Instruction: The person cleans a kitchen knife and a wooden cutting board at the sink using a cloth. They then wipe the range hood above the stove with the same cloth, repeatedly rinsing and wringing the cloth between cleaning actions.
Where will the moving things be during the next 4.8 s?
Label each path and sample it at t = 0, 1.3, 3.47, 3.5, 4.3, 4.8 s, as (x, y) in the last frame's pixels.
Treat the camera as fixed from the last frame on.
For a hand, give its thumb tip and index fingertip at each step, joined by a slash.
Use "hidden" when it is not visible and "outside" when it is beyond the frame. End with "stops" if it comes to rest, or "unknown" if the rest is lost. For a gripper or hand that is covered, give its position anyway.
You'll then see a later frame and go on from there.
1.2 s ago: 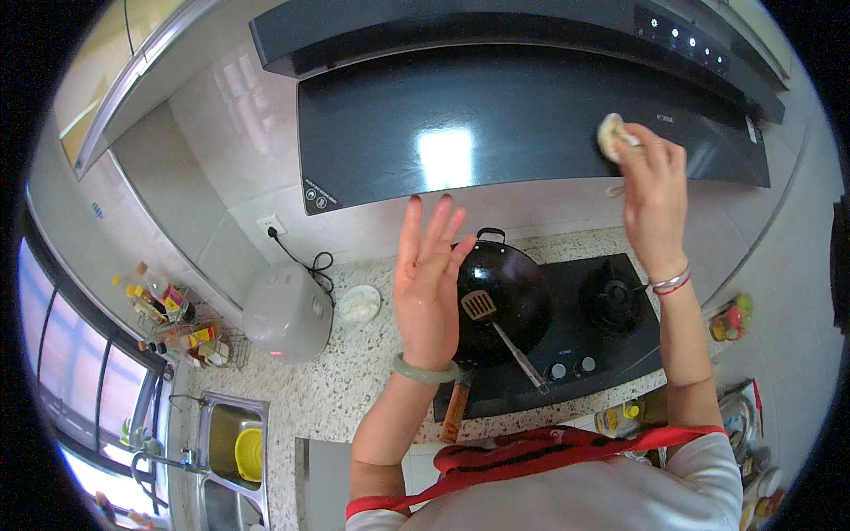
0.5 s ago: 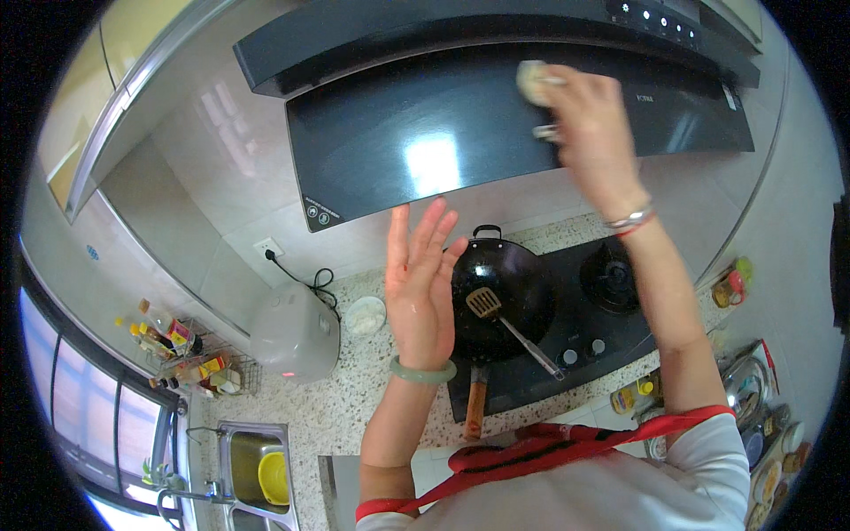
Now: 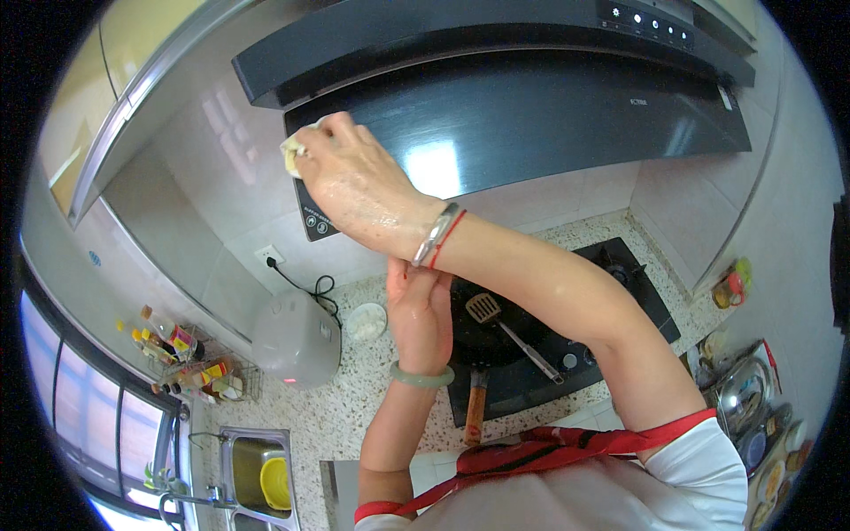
pale yellow cloth: (295, 153) (662, 126) (745, 124) (743, 123) (685, 129) (680, 138)
left hand: (435, 255)/(410, 215) (500, 242)/(475, 202) (634, 194)/(605, 164) (636, 194)/(607, 165) (644, 193)/(614, 164) (652, 195)/(625, 164)
right hand: (323, 180)/(313, 164) (671, 156)/(666, 129) (741, 137)/(738, 120) (743, 137)/(741, 121) (695, 154)/(689, 142) (691, 166)/(684, 148)

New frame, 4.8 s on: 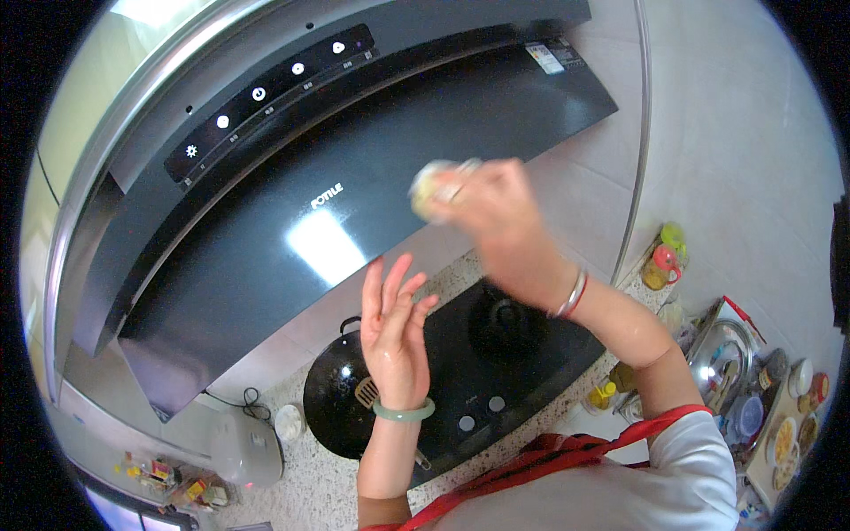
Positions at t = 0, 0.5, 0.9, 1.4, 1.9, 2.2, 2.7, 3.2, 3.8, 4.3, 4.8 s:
pale yellow cloth: (433, 190) (385, 199) (436, 175) (232, 323) (178, 393) (229, 309) (169, 373) (147, 385) (265, 402) (380, 399) (460, 382)
left hand: (406, 297)/(379, 258) (381, 320)/(361, 283) (312, 372)/(294, 336) (282, 401)/(267, 365) (249, 416)/(251, 387) (234, 433)/(227, 402) (225, 438)/(215, 405) (234, 443)/(225, 414) (277, 457)/(275, 438) (346, 480)/(348, 471) (424, 492)/(424, 484)
right hand: (469, 218)/(442, 203) (420, 229)/(399, 209) (470, 198)/(441, 180) (265, 342)/(239, 328) (207, 417)/(184, 404) (259, 318)/(228, 313) (193, 380)/(176, 373) (171, 396)/(150, 391) (164, 319)/(152, 311) (382, 393)/(378, 381) (470, 390)/(463, 382)

